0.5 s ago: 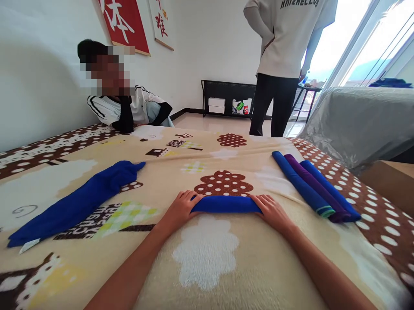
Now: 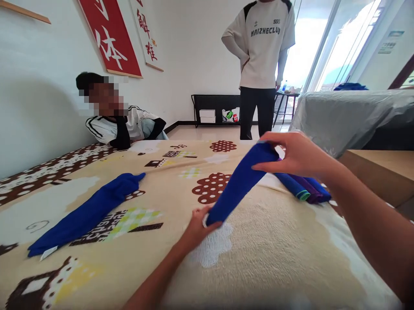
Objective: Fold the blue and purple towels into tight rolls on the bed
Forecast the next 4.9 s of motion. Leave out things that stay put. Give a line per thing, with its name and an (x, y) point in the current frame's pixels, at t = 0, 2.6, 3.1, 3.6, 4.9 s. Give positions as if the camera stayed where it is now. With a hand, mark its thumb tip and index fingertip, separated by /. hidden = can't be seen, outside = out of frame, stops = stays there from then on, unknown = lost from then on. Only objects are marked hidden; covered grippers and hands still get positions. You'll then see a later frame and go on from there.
blue towel: (241, 183) (296, 169) stops
blue towel: (91, 211) (118, 196) (236, 244) (239, 230) (231, 248)
left hand: (221, 223)/(218, 211) (133, 193)/(128, 195) (210, 237)/(216, 229) (209, 226)/(209, 226) (204, 225)/(204, 227)

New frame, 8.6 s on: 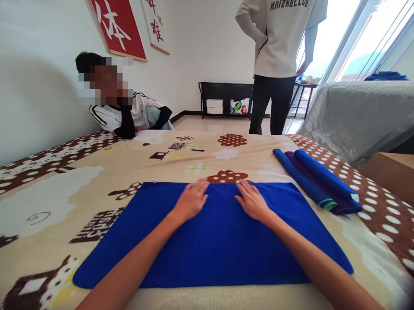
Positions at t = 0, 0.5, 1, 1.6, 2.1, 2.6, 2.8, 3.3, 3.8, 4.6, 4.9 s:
blue towel: (217, 231) (217, 231) (217, 231) (217, 231) (217, 231) (217, 231) (217, 231) (217, 230) (218, 231) (218, 226) (253, 177)
left hand: (203, 194)/(206, 182) (163, 188)/(162, 181) (147, 247)/(146, 226) (218, 257)/(217, 232) (227, 210)/(230, 196) (164, 189)/(161, 180) (197, 196)/(199, 185) (223, 186)/(221, 179) (223, 183)/(220, 178) (212, 146)/(212, 145) (137, 97)/(124, 100)
right hand: (237, 197)/(237, 184) (280, 191)/(280, 183) (315, 246)/(309, 223) (276, 259)/(273, 235) (236, 213)/(230, 200) (285, 193)/(285, 184) (268, 197)/(268, 185) unknown

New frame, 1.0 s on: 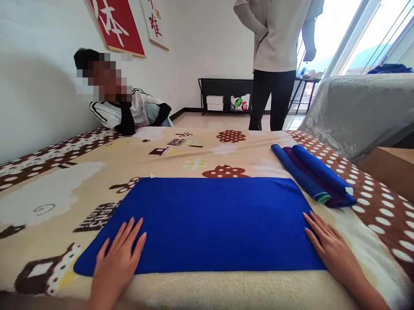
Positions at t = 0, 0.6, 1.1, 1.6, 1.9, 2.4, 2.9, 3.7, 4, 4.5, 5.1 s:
blue towel: (213, 221) (213, 221) (213, 221) (213, 221) (213, 221) (213, 221) (214, 221) (210, 215) (234, 162) (228, 134) (225, 201)
left hand: (145, 235)/(145, 216) (212, 244)/(212, 222) (223, 202)/(226, 189) (162, 183)/(160, 174) (194, 188)/(197, 179) (220, 179)/(218, 173) (220, 177)/(218, 172) (208, 139)/(208, 139) (125, 87)/(112, 90) (169, 94)/(163, 98) (180, 242)/(184, 233)
right hand: (307, 236)/(303, 215) (268, 247)/(266, 225) (231, 205)/(226, 193) (281, 186)/(281, 178) (264, 190)/(264, 178) unknown

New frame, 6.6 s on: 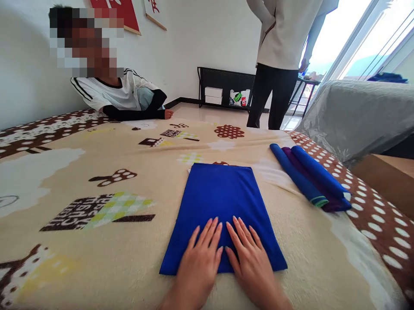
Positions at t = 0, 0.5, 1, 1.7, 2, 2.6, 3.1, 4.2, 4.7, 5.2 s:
blue towel: (222, 211) (222, 211) (222, 211) (222, 212) (222, 208) (224, 209) (222, 212) (222, 218) (222, 221) (223, 216)
left hand: (218, 249)/(226, 225) (214, 218)/(223, 200) (214, 193)/(219, 180) (196, 168)/(194, 163) (194, 165)/(191, 161) (195, 162)/(192, 158) (210, 175)/(209, 166) unknown
right hand: (231, 251)/(227, 224) (222, 216)/(220, 199) (216, 195)/(216, 183) (248, 171)/(250, 168) (248, 170)/(251, 168) (249, 167)/(252, 165) (229, 176)/(230, 167) unknown

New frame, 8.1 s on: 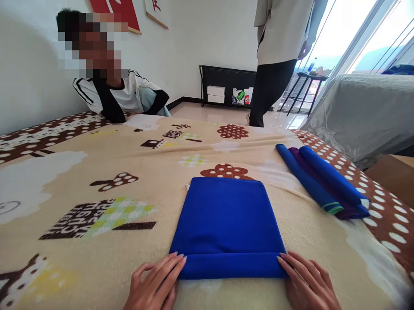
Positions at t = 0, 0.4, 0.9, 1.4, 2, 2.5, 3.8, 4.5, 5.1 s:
blue towel: (228, 226) (228, 223) (228, 222) (228, 217) (227, 223) (227, 219) (227, 229) (226, 224) (227, 222)
left hand: (168, 278)/(189, 262) (180, 249)/(188, 231) (186, 262)/(194, 238) (220, 248)/(226, 222) (174, 261)/(190, 237) (168, 245)/(175, 232) (177, 240)/(186, 227) (180, 245)/(194, 226) (219, 232)/(229, 210)
right hand: (292, 278)/(279, 260) (280, 247)/(273, 232) (273, 262)/(273, 235) (241, 258)/(237, 225) (283, 256)/(274, 231) (283, 241)/(278, 240) (278, 233)/(272, 227) (274, 241)/(265, 221) (238, 226)/(228, 206)

